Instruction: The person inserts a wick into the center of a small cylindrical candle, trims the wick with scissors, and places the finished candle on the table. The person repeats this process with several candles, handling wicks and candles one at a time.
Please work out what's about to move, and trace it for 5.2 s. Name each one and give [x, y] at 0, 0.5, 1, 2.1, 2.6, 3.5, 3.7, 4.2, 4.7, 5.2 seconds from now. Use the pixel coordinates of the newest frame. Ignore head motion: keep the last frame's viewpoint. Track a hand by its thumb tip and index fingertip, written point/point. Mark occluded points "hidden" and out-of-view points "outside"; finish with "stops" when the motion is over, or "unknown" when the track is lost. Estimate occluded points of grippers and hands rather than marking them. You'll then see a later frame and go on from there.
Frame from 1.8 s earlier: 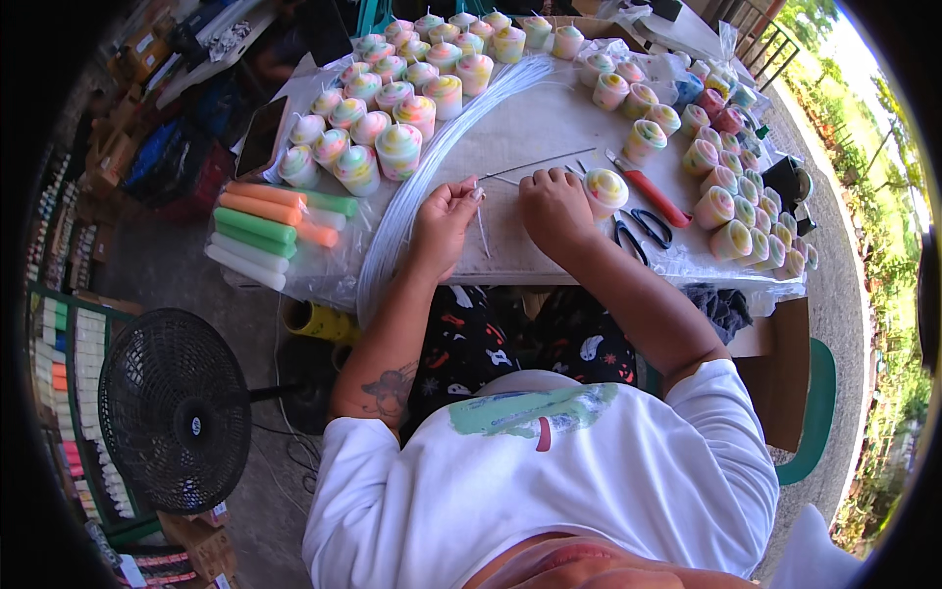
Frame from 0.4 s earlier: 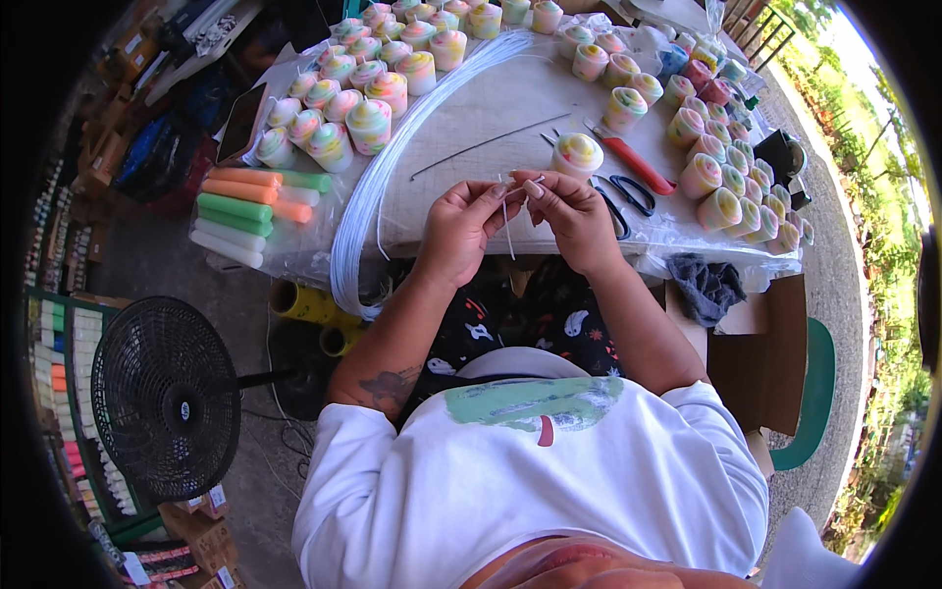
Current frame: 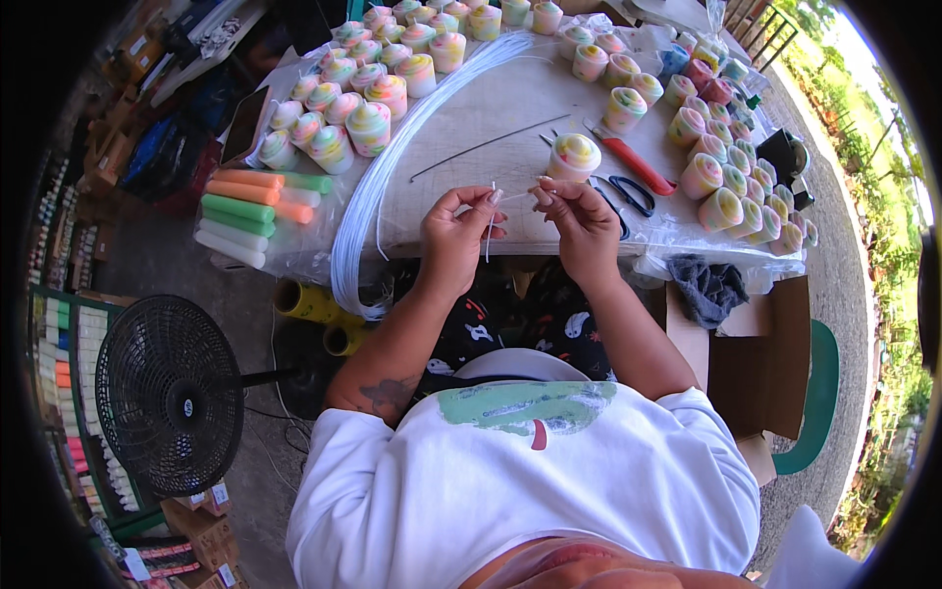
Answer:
long white wick: [489, 233] [514, 243] [508, 247] [482, 159] [460, 171] stops
short wick with metal tab: [539, 197] [511, 205] [510, 204] [539, 182] [538, 193] [528, 184] [530, 201] [527, 208] [533, 212] [515, 204]
left hand: [496, 198]/[498, 194] [509, 206]/[514, 197] [515, 209]/[519, 195] [488, 166]/[483, 152] [523, 192]/[526, 182] [517, 197]/[521, 181] [519, 206]/[521, 186] [518, 211]/[518, 203] [523, 215]/[521, 208] [508, 209]/[506, 202]
right hand: [542, 198]/[537, 187] [542, 214]/[540, 201] [539, 212]/[540, 200] [566, 187]/[562, 180] [567, 193]/[566, 176] [547, 204]/[540, 183] [544, 206]/[551, 181] [540, 218]/[550, 201] [539, 203]/[536, 198] [529, 222]/[523, 202]

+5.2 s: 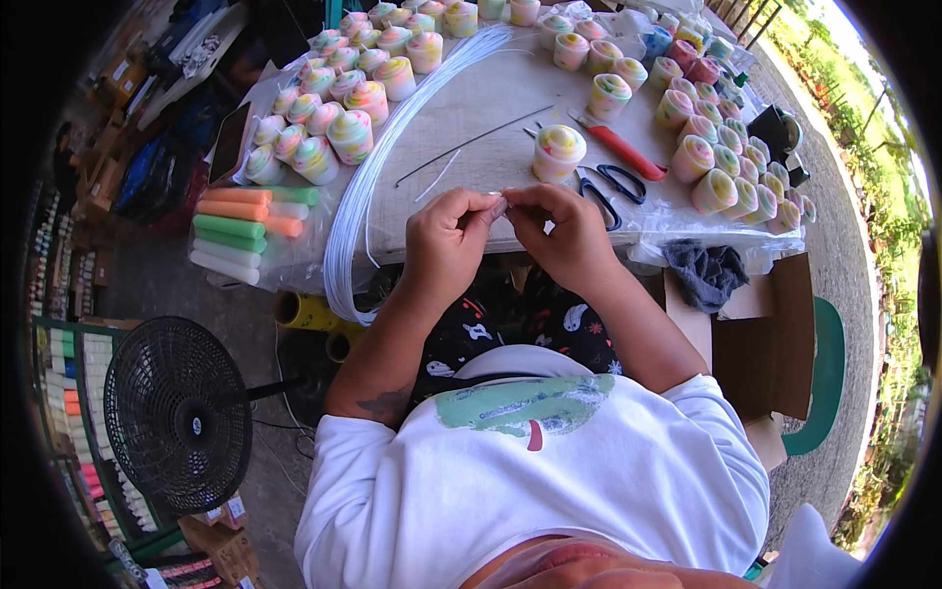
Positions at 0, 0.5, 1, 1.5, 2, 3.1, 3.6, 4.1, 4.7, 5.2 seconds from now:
long white wick: [439, 175] [439, 175] [439, 175] [439, 175] [439, 175] [437, 177] [456, 172] [460, 152] [546, 193] [550, 225]
short wick with metal tab: [500, 202] [502, 202] [496, 202] [490, 207] [491, 206] [406, 190] [410, 196] [446, 207] [499, 218] [507, 219]
left hand: [494, 207]/[492, 201] [493, 206]/[491, 197] [486, 205]/[489, 203] [487, 209]/[480, 212] [469, 199]/[475, 203] [380, 195]/[388, 193] [391, 203]/[397, 203] [422, 211]/[431, 211] [468, 218]/[475, 221] [476, 218]/[485, 218]
right hand: [516, 219]/[509, 199] [521, 208]/[517, 197] [512, 220]/[504, 201] [503, 227]/[500, 203] [510, 226]/[509, 208] [465, 166]/[457, 160] [487, 186]/[490, 179] [494, 180]/[475, 167] [528, 213]/[527, 199] [529, 224]/[531, 210]

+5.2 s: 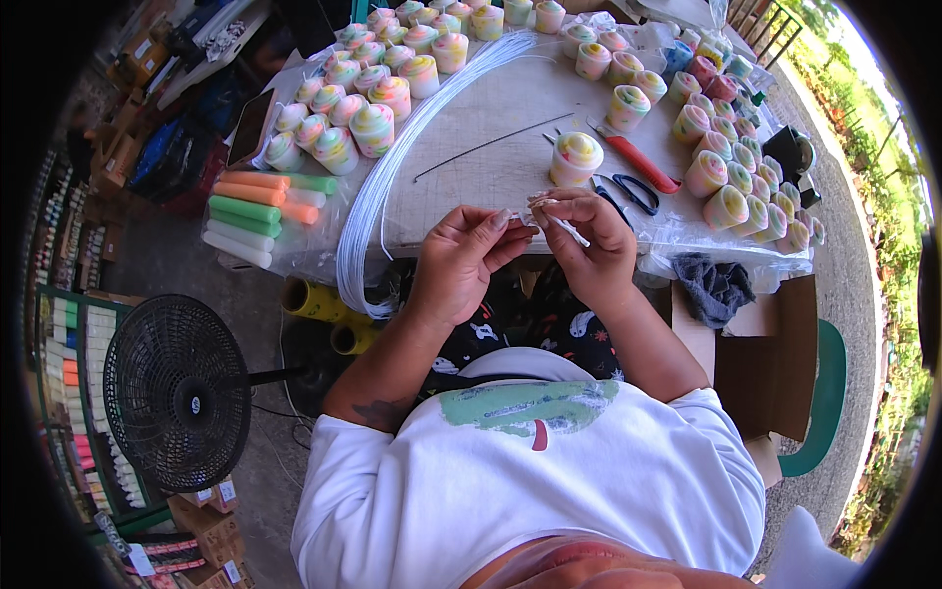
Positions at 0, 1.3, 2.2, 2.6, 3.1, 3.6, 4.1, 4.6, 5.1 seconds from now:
long white wick: [565, 227] [519, 174] [555, 189] [561, 195] [530, 163] [529, 164] [518, 174] [521, 186] [531, 181]
short wick with metal tab: [523, 219] [509, 217] [514, 232] [511, 218] [501, 199] [511, 205] [491, 210] [489, 229] [497, 218]
pastel swirl candle: [575, 158] [575, 158] [575, 158] [575, 158] [575, 158] [575, 158] [575, 158] [616, 150] [631, 116]
left hand: [492, 217]/[500, 218] [516, 222]/[489, 170] [517, 240]/[507, 157] [518, 228]/[519, 198] [503, 202]/[510, 198] [494, 199]/[501, 196] [496, 210]/[500, 207] [493, 233]/[495, 228] [499, 218]/[502, 219]
right hand: [544, 226]/[546, 212] [534, 221]/[525, 192] [533, 226]/[525, 223] [535, 217]/[524, 218] [545, 205]/[517, 204] [523, 223]/[532, 199] [584, 178]/[611, 142] [648, 137]/[597, 138] [608, 126]/[641, 99]

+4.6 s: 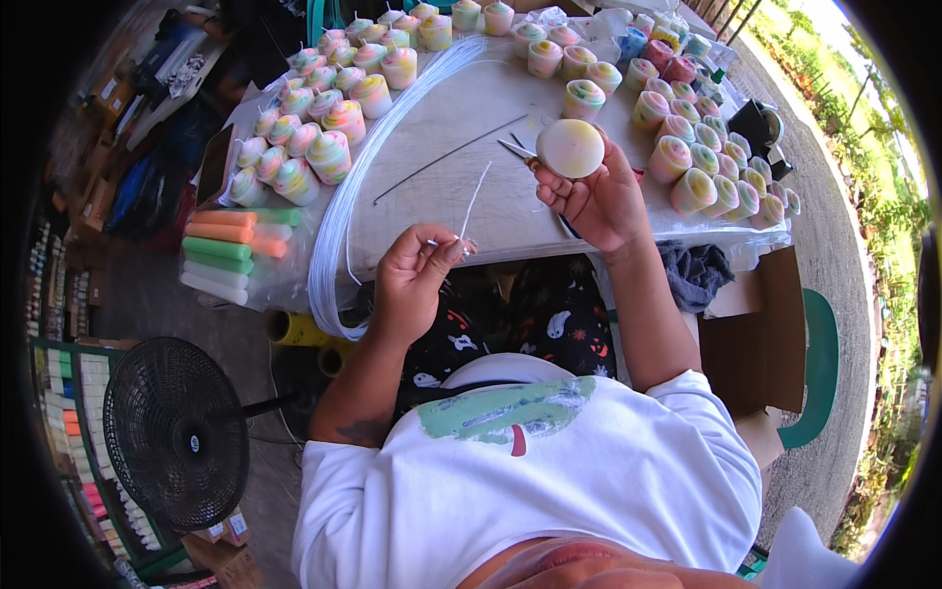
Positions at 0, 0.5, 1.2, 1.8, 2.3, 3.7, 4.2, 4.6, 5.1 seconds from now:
long white wick: [474, 199] [482, 192] [520, 195] [548, 190] [546, 190] [523, 190] [535, 190] [572, 196] [558, 192]
short wick with metal tab: [449, 244] [457, 231] [491, 224] [515, 217] [516, 215] [496, 219] [508, 215] [545, 220] [530, 218]
pastel swirl candle: [570, 149] [587, 111] [623, 104] [629, 125] stops
pastel swirl candle: hidden [663, 92] [663, 92] [681, 74] [696, 59] [691, 91] stops
pastel swirl candle: [692, 190] [692, 190] [692, 190] [692, 190] [692, 190] [692, 190] [706, 194] [628, 205] [673, 192]
left hand: [453, 248]/[455, 242] [460, 232]/[463, 231] [499, 223]/[497, 220] [522, 216]/[517, 214] [522, 216]/[518, 216] [503, 216]/[502, 215] [512, 217]/[511, 216] [551, 220]/[550, 217] [536, 220]/[537, 217]
right hand: [603, 131]/[550, 139] [564, 124]/[596, 93] [598, 114]/[628, 101] [637, 95]/[661, 90] [723, 62]/[691, 53] [719, 171]/[729, 147] [715, 189]/[740, 181] [645, 187]/[653, 175] [704, 186]/[672, 171]

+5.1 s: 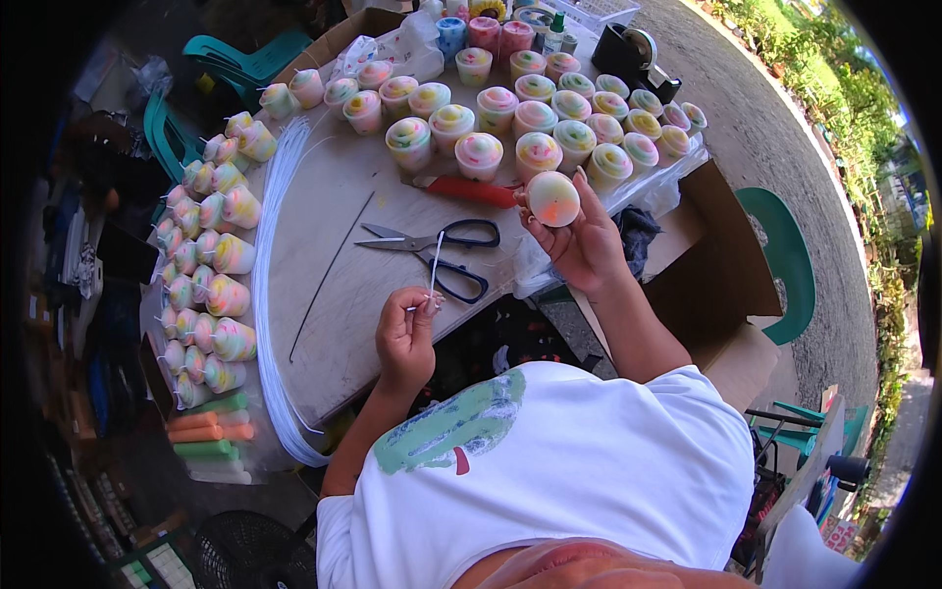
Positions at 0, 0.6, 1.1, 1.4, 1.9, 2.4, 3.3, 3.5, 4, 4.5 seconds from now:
pastel swirl candle: [552, 199] [514, 210] stops
pastel swirl candle: [609, 165] [609, 165] [629, 171] [612, 174] [607, 168] stops
pastel swirl candle: [537, 155] [537, 155] [537, 155] [537, 155] [530, 159] [603, 147] [519, 149] stops
pastel swirl candle: [574, 143] [574, 143] [574, 143] [574, 143] [574, 143] [574, 143] [577, 128] [646, 116] [570, 173] [558, 178]
right hand: [584, 173]/[543, 174] [559, 195]/[596, 147] [654, 163]/[617, 154] [589, 183]/[607, 146] [528, 174]/[535, 134] [629, 133]/[602, 121] [571, 127]/[592, 99] [669, 105]/[631, 90] [564, 186]/[574, 146] [668, 155]/[684, 126]

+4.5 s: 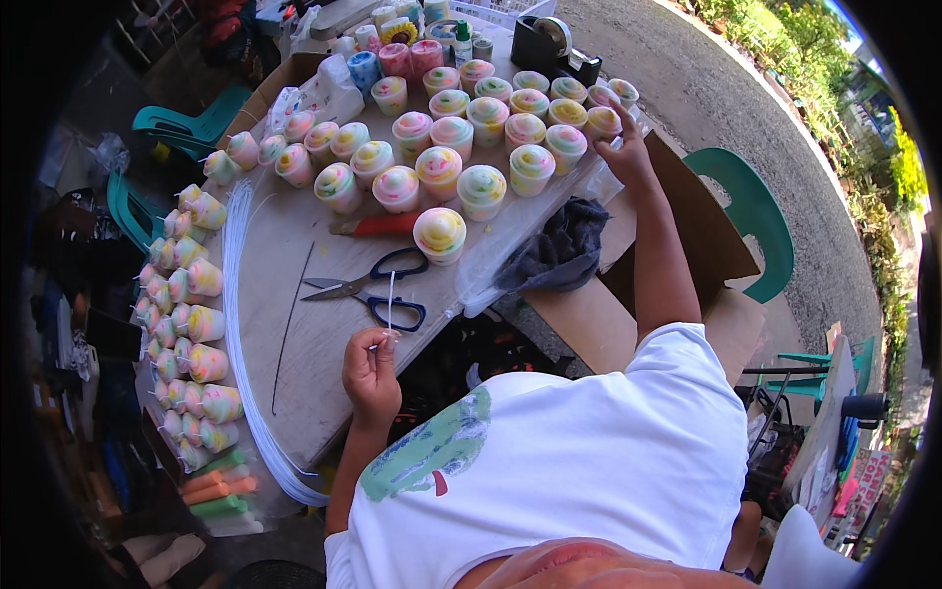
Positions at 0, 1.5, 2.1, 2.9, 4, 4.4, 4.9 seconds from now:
pastel swirl candle: [565, 146] [612, 154] [559, 143] hidden hidden hidden hidden
pastel swirl candle: [449, 105] [449, 105] [449, 105] [447, 105] [474, 80] [445, 145] hidden
right hand: [600, 137]/[611, 103] [636, 147]/[599, 145] [552, 175]/[562, 153] [441, 116]/[423, 113] [496, 50]/[447, 72] [470, 74]/[408, 96] [379, 115]/[371, 97]

